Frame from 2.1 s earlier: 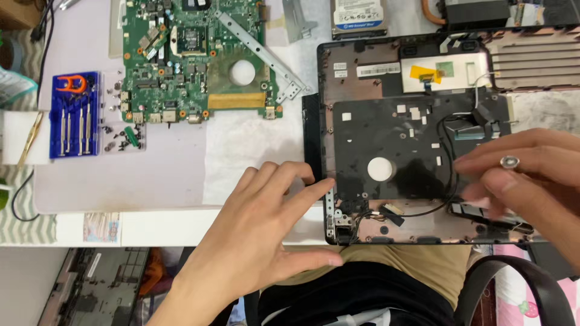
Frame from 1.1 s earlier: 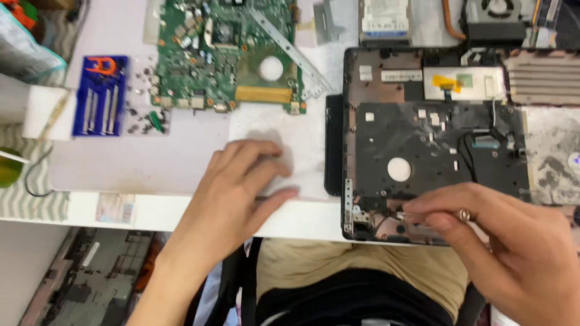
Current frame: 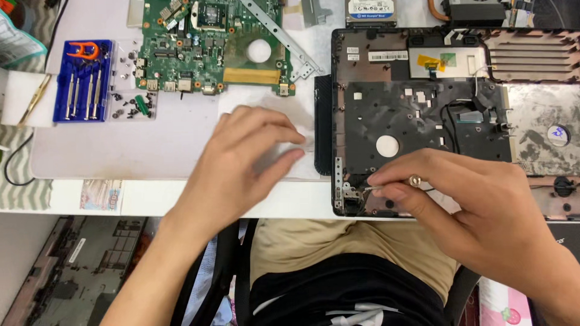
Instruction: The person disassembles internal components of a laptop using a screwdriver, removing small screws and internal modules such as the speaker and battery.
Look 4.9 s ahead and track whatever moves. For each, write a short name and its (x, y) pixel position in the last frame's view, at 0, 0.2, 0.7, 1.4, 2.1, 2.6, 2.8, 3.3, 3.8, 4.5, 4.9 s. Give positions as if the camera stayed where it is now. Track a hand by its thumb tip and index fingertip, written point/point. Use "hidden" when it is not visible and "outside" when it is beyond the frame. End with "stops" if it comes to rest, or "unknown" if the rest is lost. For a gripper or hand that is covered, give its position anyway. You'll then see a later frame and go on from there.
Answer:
small silver precision screwdriver: (384, 186) (383, 191) (376, 196) (361, 194) hidden hidden hidden hidden hidden hidden (373, 196)
left hand: (302, 159)/(301, 142) (310, 167)/(314, 155) (331, 185)/(344, 177) (360, 205)/(385, 198) (379, 195)/(382, 190) (371, 204)/(383, 204) (378, 200)/(374, 193) (358, 199)/(364, 201) (371, 196)/(363, 185) (356, 199)/(336, 207) (354, 202)/(340, 203)
right hand: (392, 189)/(380, 180) (391, 193)/(379, 185) (385, 197)/(358, 195) (384, 179)/(349, 171) (433, 173)/(351, 165) (427, 173)/(357, 182) (379, 192)/(357, 171) (373, 190)/(365, 187) (367, 198)/(356, 177) (424, 190)/(341, 181) (371, 201)/(354, 181)

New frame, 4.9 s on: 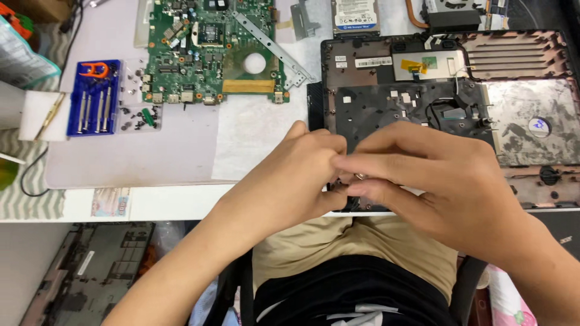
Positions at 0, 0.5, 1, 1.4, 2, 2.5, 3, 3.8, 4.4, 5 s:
small silver precision screwdriver: (357, 177) (369, 168) (389, 168) (408, 173) (416, 175) (405, 175) (375, 185) hidden hidden hidden
left hand: (346, 191)/(333, 192) (352, 187)/(338, 186) (353, 187)/(339, 180) (359, 185)/(348, 179) (352, 180)/(343, 193) (347, 174)/(335, 182) (341, 195)/(334, 202) (340, 163)/(323, 163) (241, 121)/(237, 120) (102, 104)/(99, 104)
right hand: (356, 183)/(339, 164) (375, 169)/(352, 144) (400, 159)/(391, 137) (414, 170)/(414, 152) (431, 168)/(438, 149) (419, 173)/(423, 156) (394, 187)/(387, 174) (382, 178)/(355, 177) (366, 195)/(362, 179) (389, 179)/(384, 194)

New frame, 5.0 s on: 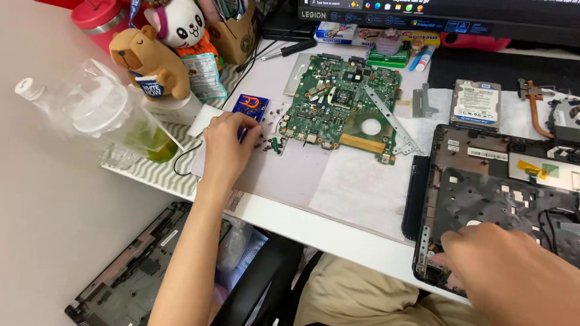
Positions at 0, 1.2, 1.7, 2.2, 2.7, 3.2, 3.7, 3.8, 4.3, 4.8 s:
small silver precision screwdriver: hidden hidden hidden hidden hidden hidden hidden hidden (538, 280) (566, 295)
left hand: (258, 128)/(256, 128) (248, 102)/(259, 91) (407, 259)/(419, 245) (440, 277)/(436, 281) (445, 275)/(449, 289) (437, 271)/(469, 289) (429, 266)/(426, 274) (435, 271)/(446, 276) (434, 269)/(440, 277) (270, 101)/(274, 105)
right hand: (484, 268)/(475, 281) (445, 280)/(474, 276) (433, 277)/(493, 283) (457, 270)/(477, 278) (489, 267)/(451, 253) (505, 268)/(457, 260) (525, 266)/(461, 258) (531, 268)/(500, 283) (542, 289)/(536, 278) (555, 297)/(547, 291)

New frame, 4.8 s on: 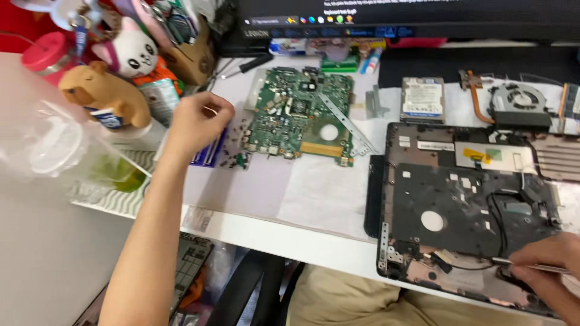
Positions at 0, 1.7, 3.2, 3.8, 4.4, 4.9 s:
small silver precision screwdriver: (526, 265) hidden (569, 289) (471, 268) (435, 231) (417, 217)
left hand: (229, 115)/(233, 118) outside (392, 272)/(387, 241) (390, 270)/(385, 232) (388, 262)/(384, 239) (390, 265)/(381, 243)

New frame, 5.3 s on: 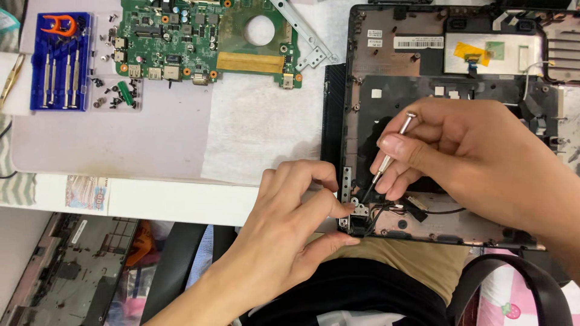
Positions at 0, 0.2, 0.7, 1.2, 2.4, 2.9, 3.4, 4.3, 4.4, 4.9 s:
small silver precision screwdriver: (388, 159) (386, 156) (383, 154) (363, 155) (345, 157) (352, 159) (349, 172) (339, 177) (342, 170) (347, 164)
left hand: (355, 237)/(345, 210) (355, 236)/(344, 211) (354, 235)/(341, 216) (354, 234)/(345, 213) (351, 231)/(337, 220) (354, 232)/(342, 219) (356, 235)/(345, 221) (355, 240)/(340, 226) (355, 240)/(342, 225) (363, 240)/(355, 206)
right hand: (383, 143)/(379, 164) (383, 140)/(378, 163) (377, 141)/(374, 163) (352, 145)/(363, 169) (330, 151)/(353, 171) (341, 155)/(361, 178) (339, 164)/(367, 185) (332, 166)/(370, 185) (329, 162)/(366, 177) (333, 161)/(360, 176)

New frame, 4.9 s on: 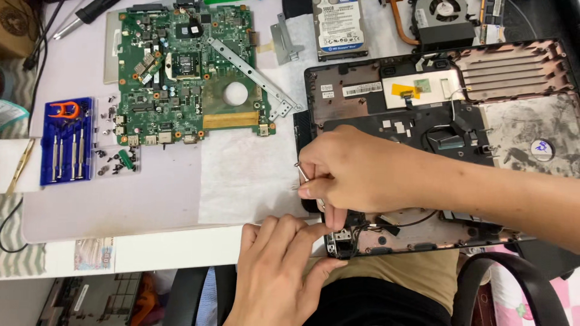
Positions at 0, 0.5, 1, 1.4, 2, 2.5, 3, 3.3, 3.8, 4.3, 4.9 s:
small silver precision screwdriver: (314, 193) (322, 195) (325, 190) (324, 192) (325, 195) (336, 204) (321, 199) (327, 206) (351, 181) (408, 214) (403, 239)
left hand: (338, 255)/(329, 227) (339, 253)/(332, 233) (337, 254)/(330, 232) (337, 253)/(327, 229) (336, 252)/(332, 227) (338, 256)/(330, 232) (334, 255)/(329, 232) (334, 254)/(327, 232) (343, 268)/(328, 219) (340, 255)/(333, 224) (341, 255)/(333, 233)
right hand: (303, 192)/(325, 201) (312, 193)/(340, 205) (310, 185)/(338, 200) (310, 189)/(334, 196) (315, 191)/(339, 203) (325, 202)/(339, 213) (310, 196)/(333, 208) (318, 200)/(335, 211) (342, 176)/(348, 190) (401, 211)/(394, 212) (401, 235)/(392, 241)

